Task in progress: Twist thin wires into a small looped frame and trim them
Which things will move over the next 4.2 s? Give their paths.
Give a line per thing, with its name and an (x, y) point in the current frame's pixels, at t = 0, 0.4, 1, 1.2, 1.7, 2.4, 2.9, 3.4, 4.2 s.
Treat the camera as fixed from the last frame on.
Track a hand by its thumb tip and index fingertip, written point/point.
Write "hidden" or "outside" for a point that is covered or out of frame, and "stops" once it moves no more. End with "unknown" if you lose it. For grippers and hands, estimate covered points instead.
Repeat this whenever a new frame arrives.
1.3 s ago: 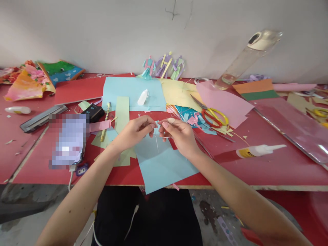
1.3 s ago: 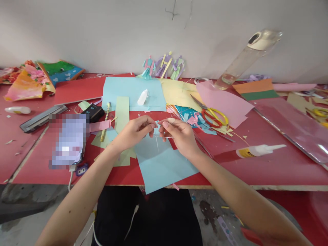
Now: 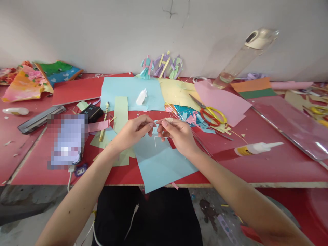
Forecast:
thin white wire frame: (158, 129) (158, 129) (161, 139) (164, 143) (163, 144) (162, 145) (159, 141) (157, 139) (161, 140)
left hand: (152, 124)/(153, 130) (153, 124)/(153, 130) (160, 134)/(158, 141) (163, 141)/(160, 147) (158, 145)/(157, 151) (155, 148)/(156, 152) (151, 142)/(153, 146) (153, 142)/(151, 146) (155, 142)/(155, 146)
right hand: (162, 121)/(157, 126) (162, 122)/(156, 125) (168, 129)/(163, 136) (169, 135)/(164, 143) (163, 139)/(165, 146) (164, 146)/(163, 148) (164, 138)/(163, 144) (163, 139)/(157, 144) (168, 141)/(163, 143)

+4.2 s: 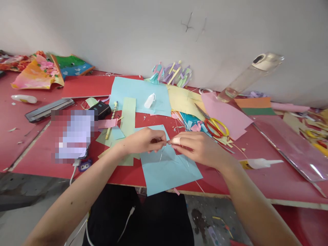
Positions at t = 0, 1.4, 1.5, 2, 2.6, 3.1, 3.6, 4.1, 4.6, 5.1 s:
thin white wire frame: (169, 143) (200, 172) (193, 153) (186, 135) (180, 132) (176, 137) (180, 142) (181, 148) (179, 145) (177, 137)
left hand: (163, 144)/(162, 149) (179, 170)/(183, 182) (170, 149)/(169, 157) (170, 132)/(169, 138) (171, 132)/(170, 137) (169, 140)/(168, 143) (167, 139)/(168, 145) (171, 145)/(166, 150) (167, 143)/(167, 151) (165, 139)/(166, 142)
right hand: (175, 145)/(169, 147) (254, 185)/(244, 204) (232, 154)/(222, 167) (192, 137)/(183, 133) (182, 127)/(178, 130) (191, 130)/(176, 139) (193, 140)/(182, 142) (193, 154)/(188, 155) (184, 145)/(202, 149) (196, 126)/(195, 141)

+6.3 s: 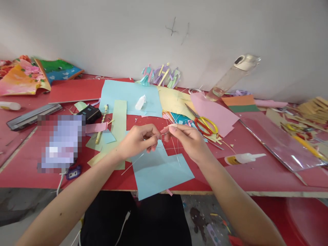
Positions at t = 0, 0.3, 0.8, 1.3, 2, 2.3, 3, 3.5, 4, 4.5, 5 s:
thin white wire frame: (164, 138) (165, 141) (166, 143) (167, 149) (167, 152) (169, 151) (170, 151) (167, 142) (165, 135) stops
left hand: (156, 139)/(156, 141) (158, 138)/(158, 142) (158, 147)/(160, 149) (155, 150)/(159, 156) (157, 152)/(158, 156) (159, 152)/(161, 156) (162, 152)/(161, 154) (160, 143)/(158, 147) (157, 129)/(155, 135) (162, 133)/(159, 139) (162, 131)/(159, 137)
right hand: (169, 126)/(160, 132) (171, 130)/(161, 136) (171, 134)/(168, 141) (170, 147)/(177, 160) (170, 154)/(183, 159) (173, 155)/(185, 160) (184, 151)/(200, 157) (188, 135)/(194, 151) (191, 144)/(185, 153) (164, 148)/(166, 148) (166, 148)/(167, 148)

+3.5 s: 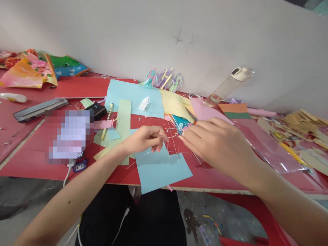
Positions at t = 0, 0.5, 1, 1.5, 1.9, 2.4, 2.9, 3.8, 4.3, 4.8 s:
left hand: (165, 140)/(163, 144) (162, 128)/(161, 133) (167, 131)/(164, 137) (168, 129)/(164, 134) (168, 133)/(165, 139) (168, 141)/(166, 144) (165, 145)/(166, 147) (162, 142)/(163, 145) stops
right hand: (191, 134)/(196, 149) (193, 142)/(187, 151) (169, 144)/(170, 145) (171, 145)/(171, 145) (185, 139)/(181, 134) (187, 133)/(179, 134) (186, 136)/(178, 134) (179, 135)/(176, 131) (181, 130)/(178, 130) (179, 135)/(178, 129)

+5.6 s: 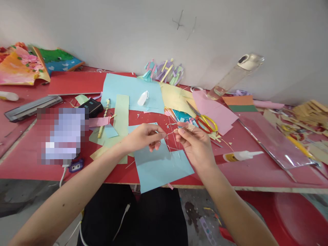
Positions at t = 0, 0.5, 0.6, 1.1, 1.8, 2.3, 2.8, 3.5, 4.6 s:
thin white wire frame: (171, 135) (176, 134) (175, 133) (172, 132) (172, 128) (172, 127) (171, 127) (178, 129) (174, 128)
left hand: (165, 136)/(165, 142) (163, 137)/(174, 135) (166, 140)/(170, 137) (166, 140)/(164, 139) (168, 126)/(164, 140) (171, 128)/(167, 137) (167, 124)/(165, 134) (169, 143)/(177, 148) (165, 127)/(165, 130)
right hand: (178, 129)/(179, 125) (182, 130)/(183, 126) (180, 131)/(180, 127) (174, 133)/(172, 128) (176, 125)/(179, 114) (177, 124)/(178, 116) (177, 127)/(182, 116) (188, 125)/(189, 121) (179, 127)/(183, 116)

